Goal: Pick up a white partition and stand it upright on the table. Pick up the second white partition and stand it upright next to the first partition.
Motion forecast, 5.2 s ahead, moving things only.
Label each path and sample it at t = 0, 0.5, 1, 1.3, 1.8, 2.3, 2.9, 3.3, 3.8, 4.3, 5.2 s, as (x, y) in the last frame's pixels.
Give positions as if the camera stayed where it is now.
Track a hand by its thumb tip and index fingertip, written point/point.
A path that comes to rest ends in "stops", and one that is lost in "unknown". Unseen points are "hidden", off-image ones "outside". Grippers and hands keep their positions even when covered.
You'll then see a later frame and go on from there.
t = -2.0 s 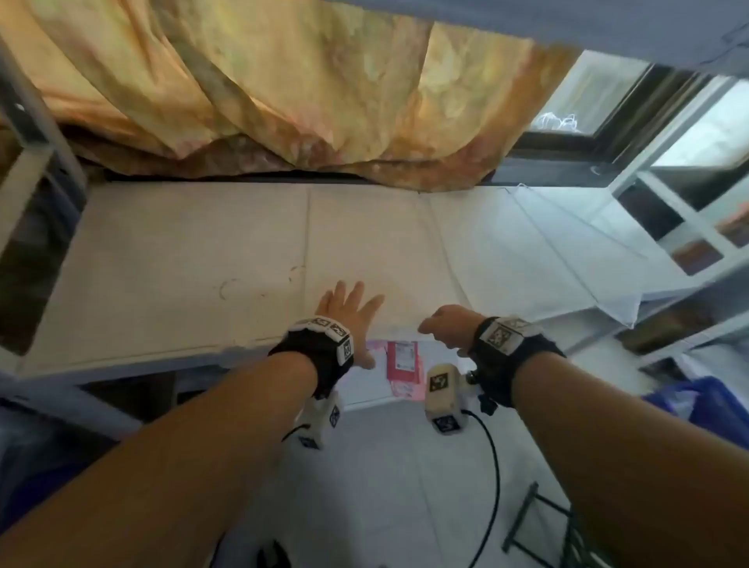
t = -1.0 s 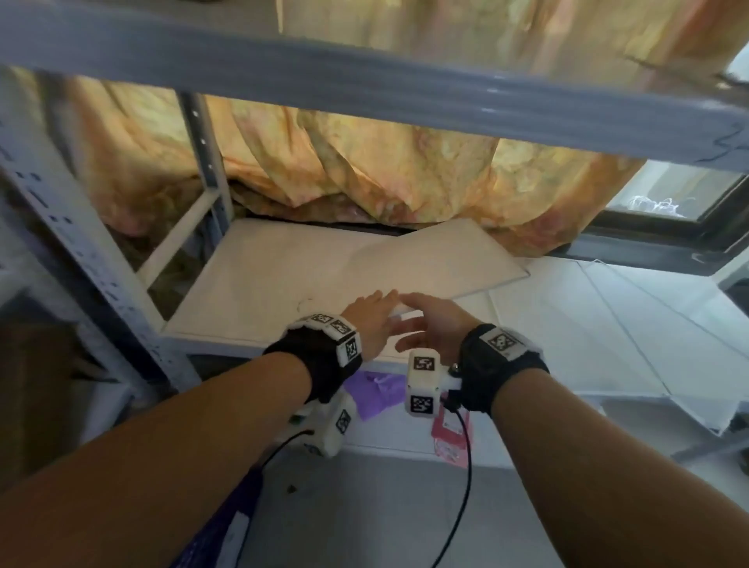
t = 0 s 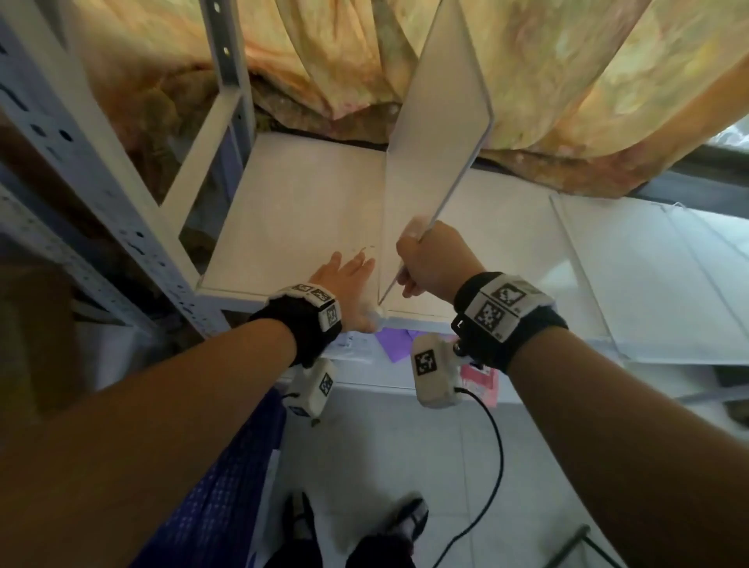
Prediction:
white translucent partition panel: (431, 146) (419, 141) (419, 144) (417, 147) (410, 162) (404, 166) stops
white translucent partition panel: (653, 275) (653, 275) (653, 275) (653, 275) (653, 275) (653, 275) (653, 275) (653, 275) (653, 275) (681, 256) (623, 181)
left hand: (382, 329)/(374, 259) (375, 317)/(373, 256) (376, 313)/(374, 255) (375, 314)/(374, 253) (373, 316)/(374, 257) (353, 311)/(347, 257) (427, 337)/(412, 340) (533, 315)/(523, 309) (594, 325)/(582, 311) (568, 341)/(552, 293) (570, 350)/(563, 282)
right hand: (406, 237)/(398, 264) (391, 240)/(390, 254) (380, 253)/(392, 273) (387, 271)/(382, 263) (377, 284)/(384, 289) (416, 264)/(412, 268) (513, 329)/(507, 332) (605, 329)/(602, 325) (672, 339)/(650, 366) (695, 296)/(679, 298) (615, 283)/(611, 296)

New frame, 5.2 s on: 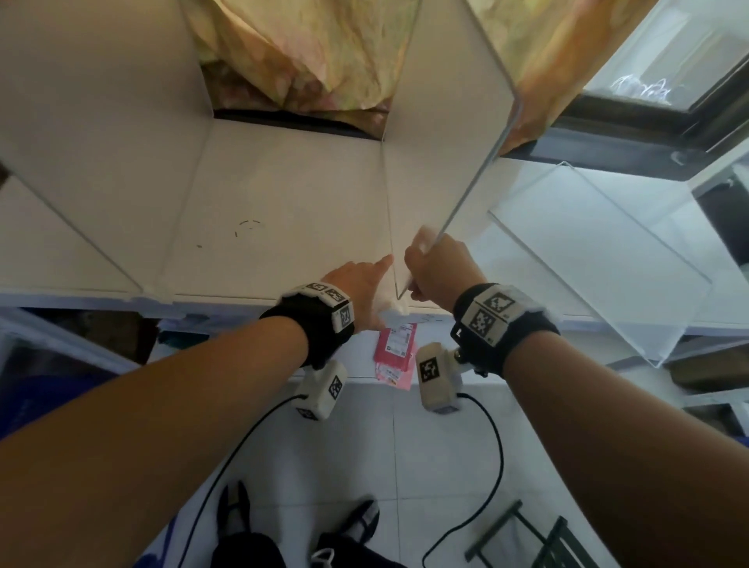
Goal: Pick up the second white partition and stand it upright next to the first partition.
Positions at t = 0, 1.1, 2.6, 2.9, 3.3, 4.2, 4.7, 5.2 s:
white translucent partition panel: (445, 135) (436, 144) (437, 143) (446, 141) (448, 141) (434, 152) (427, 153) (422, 160)
left hand: (388, 327)/(388, 252) (386, 308)/(398, 255) (385, 310)/(396, 252) (387, 309)/(394, 249) (385, 308)/(391, 251) (383, 307)/(389, 252) (387, 300)/(375, 292) (472, 315)/(451, 313)
right hand: (412, 249)/(411, 265) (410, 255)/(409, 266) (409, 254)/(405, 265) (413, 246)/(406, 256) (408, 261)/(409, 280) (411, 289)/(408, 291) (389, 291)/(397, 314) (499, 315)/(491, 322)

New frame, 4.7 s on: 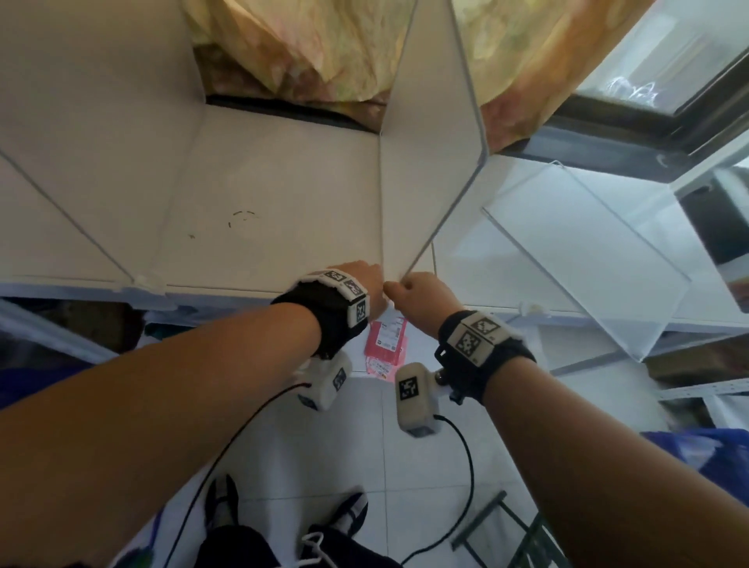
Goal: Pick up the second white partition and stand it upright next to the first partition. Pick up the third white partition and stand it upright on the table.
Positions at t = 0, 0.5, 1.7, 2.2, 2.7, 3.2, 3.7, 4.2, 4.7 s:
white translucent partition panel: (428, 146) (422, 164) stops
white translucent partition panel: (588, 252) (588, 252) (605, 248) (666, 148) (602, 156) (586, 159) (588, 161) (599, 165) (602, 171)
left hand: (383, 294)/(371, 285) (469, 309)/(447, 307) (567, 288)/(551, 283) (546, 292)/(533, 278) (537, 330)/(532, 266) (539, 312)/(535, 252) (542, 317)/(535, 257) stops
right hand: (386, 284)/(393, 307) (495, 309)/(487, 316) (665, 308)/(665, 327) (690, 239)/(674, 250) (588, 270)/(582, 281) (576, 268)/(569, 279) (573, 278)/(567, 292) (565, 297)/(565, 287) (564, 301)/(560, 278)

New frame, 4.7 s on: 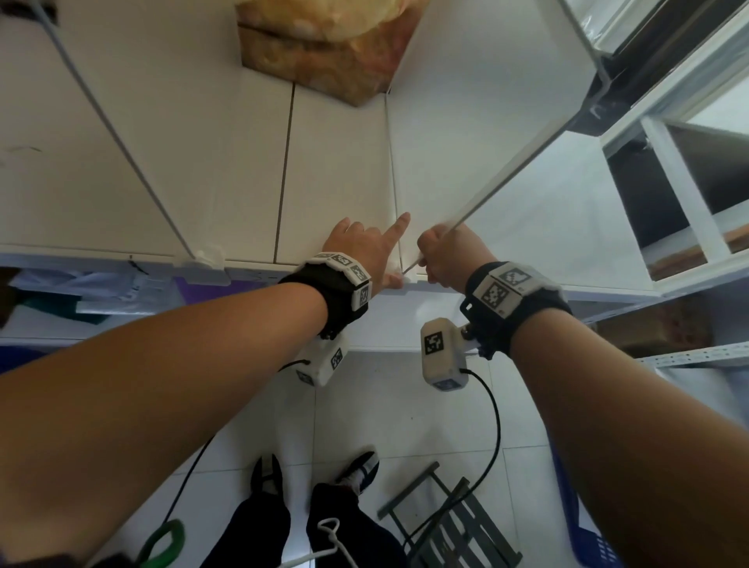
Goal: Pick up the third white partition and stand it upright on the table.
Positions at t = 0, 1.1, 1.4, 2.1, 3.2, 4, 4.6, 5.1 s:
white translucent partition panel: (166, 80) (166, 80) (166, 80) (166, 80) (166, 80) (166, 80) (166, 80) (197, 47)
white translucent partition panel: (482, 108) (452, 112) (443, 107) (427, 86) (408, 79) (403, 118) stops
left hand: (407, 279)/(404, 210) (363, 297)/(352, 226) (341, 299)/(321, 220) (359, 292)/(319, 220) (353, 279)/(317, 220) (331, 289)/(315, 220) (166, 300)/(146, 270) (186, 282)/(125, 210)
right hand: (419, 262)/(422, 236) (410, 280)/(428, 276) (402, 279)/(426, 279) (386, 276)/(415, 276) (370, 275)/(401, 276) (378, 281)/(403, 284) (211, 267)/(236, 262) (207, 257)/(240, 256)

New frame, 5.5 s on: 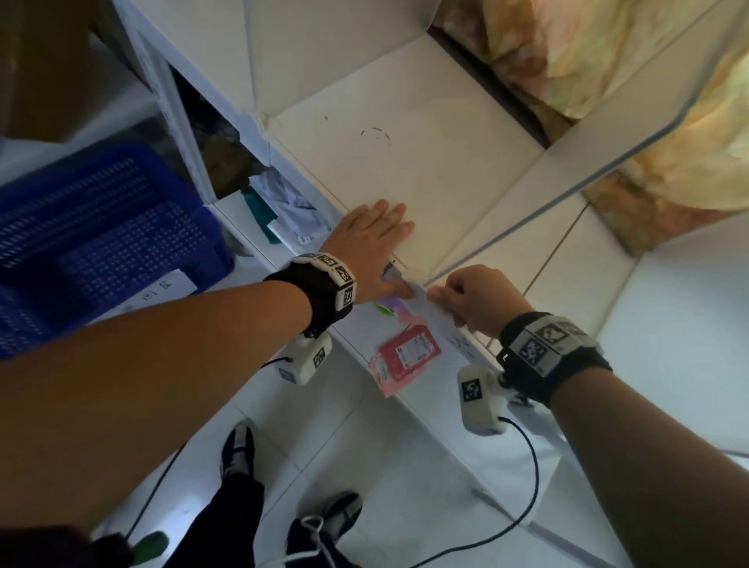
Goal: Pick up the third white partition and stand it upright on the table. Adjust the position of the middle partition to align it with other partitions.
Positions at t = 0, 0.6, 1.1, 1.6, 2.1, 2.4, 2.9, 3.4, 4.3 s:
white translucent partition panel: (328, 33) (328, 33) (328, 33) (328, 33) (328, 33) (328, 33) outside outside outside
white translucent partition panel: (597, 146) (575, 145) (573, 139) (560, 144) stops
left hand: (415, 289)/(410, 218) (403, 279)/(406, 214) (400, 277)/(405, 215) (365, 262)/(383, 195) (233, 180)/(231, 152) (169, 164)/(161, 122) (239, 134)/(239, 66) (243, 132)/(275, 79) (241, 125)/(230, 61)
right hand: (430, 285)/(446, 308) (422, 281)/(436, 301) (416, 278)/(436, 301) (411, 302)/(421, 322) (316, 219)/(328, 239) (283, 159)/(301, 180) (257, 123)/(289, 136) (261, 126)/(286, 131) (229, 88)/(263, 99)

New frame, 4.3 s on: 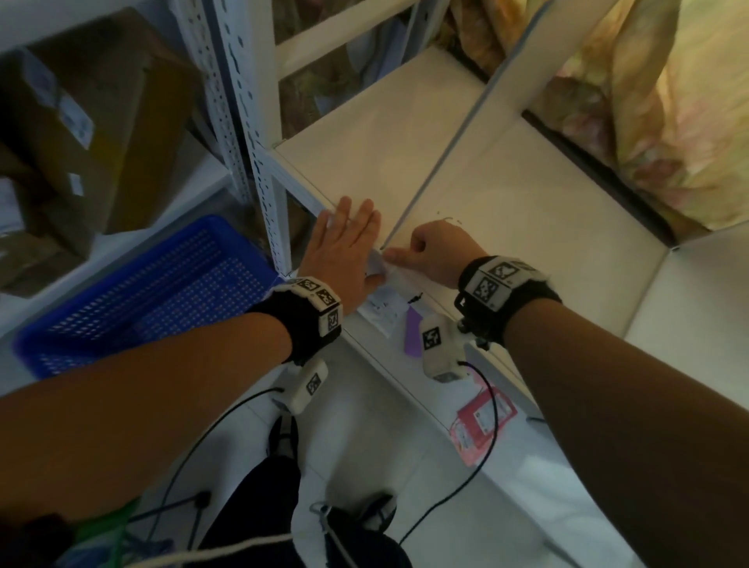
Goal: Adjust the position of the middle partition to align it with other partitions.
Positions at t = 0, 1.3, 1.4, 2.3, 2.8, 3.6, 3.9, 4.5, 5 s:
white translucent partition panel: (503, 88) (573, 116) (573, 117) (544, 128) (544, 128) (557, 125) (564, 120) (547, 129) (547, 129)
left hand: (385, 273)/(375, 211) (414, 307)/(404, 235) (413, 307)/(405, 235) (425, 285)/(418, 225) (435, 283)/(423, 228) (411, 284)/(418, 254) (411, 288)/(419, 254) (395, 309)/(378, 292) (569, 463)/(573, 398)
right hand: (383, 248)/(419, 259) (411, 277)/(440, 284) (412, 278)/(439, 283) (481, 320)/(488, 321) (459, 268)/(477, 285) (412, 256)/(414, 266) (416, 251)/(410, 269) (429, 321)/(440, 342) (608, 443)/(621, 475)

